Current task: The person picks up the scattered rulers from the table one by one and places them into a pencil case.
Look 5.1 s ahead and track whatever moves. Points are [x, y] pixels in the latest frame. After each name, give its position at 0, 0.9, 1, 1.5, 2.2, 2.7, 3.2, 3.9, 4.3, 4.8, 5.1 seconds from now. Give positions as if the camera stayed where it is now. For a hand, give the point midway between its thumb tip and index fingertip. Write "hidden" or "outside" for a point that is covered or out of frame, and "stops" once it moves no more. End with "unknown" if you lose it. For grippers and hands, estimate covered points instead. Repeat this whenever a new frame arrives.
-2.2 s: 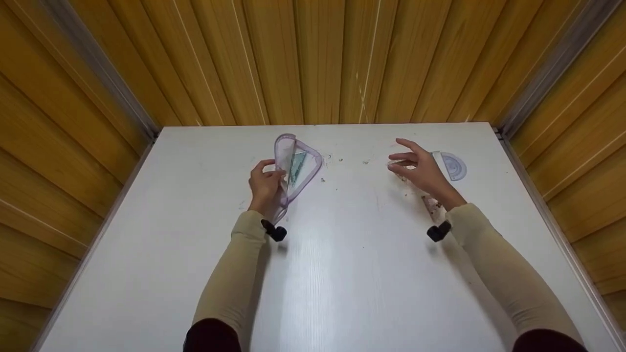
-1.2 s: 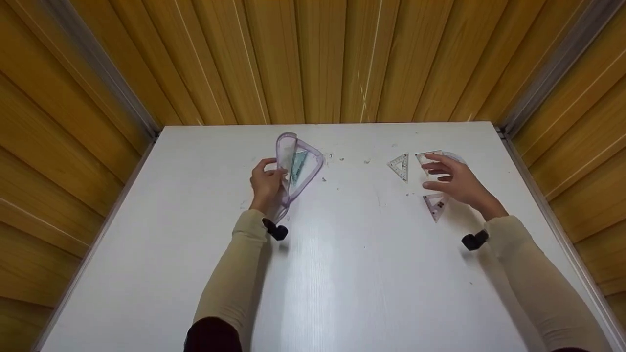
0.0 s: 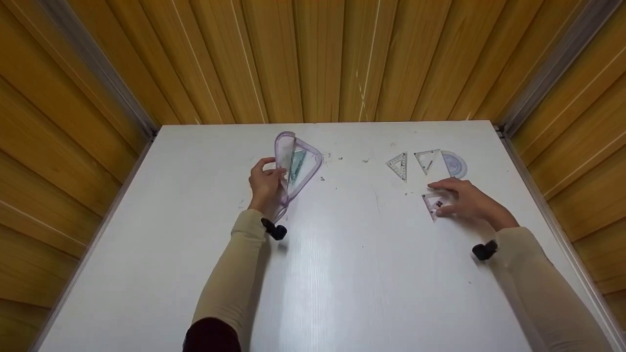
pink triangle ruler: [435, 203] [434, 202] [434, 201] [428, 198] [424, 188] [423, 182] [420, 173] [418, 161] [416, 154] [406, 149] [403, 148]
right hand: [437, 203] [436, 202] [436, 202] [440, 195] [437, 190] [434, 183] [435, 170] [430, 160] [428, 153] [419, 147] [415, 146]

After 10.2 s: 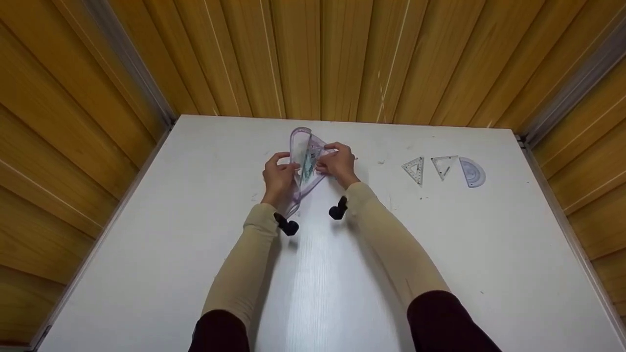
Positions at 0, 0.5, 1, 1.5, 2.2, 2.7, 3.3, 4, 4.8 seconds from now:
right hand: [327, 157] [322, 161] [322, 161] [324, 160] [325, 157] [329, 154] [334, 151] [338, 147] [351, 140]

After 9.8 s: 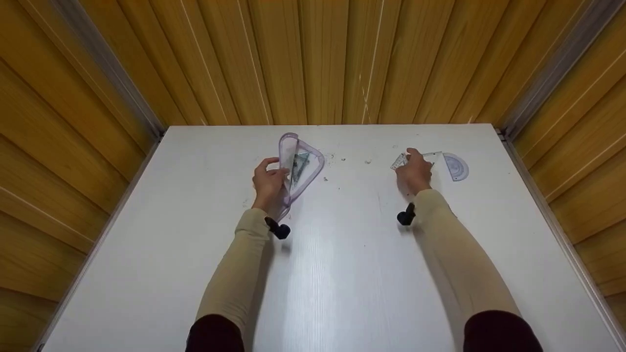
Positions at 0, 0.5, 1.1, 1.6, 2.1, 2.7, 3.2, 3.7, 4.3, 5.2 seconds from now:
clear triangle ruler with protractor markings: [401, 162] [400, 163] [402, 162] [400, 164] [398, 166] [398, 164] [399, 161] [398, 159] [393, 157] [378, 153]
right hand: [409, 162] [409, 162] [409, 164] [407, 165] [408, 164] [409, 159] [412, 153] [412, 151] [406, 148] [388, 145]

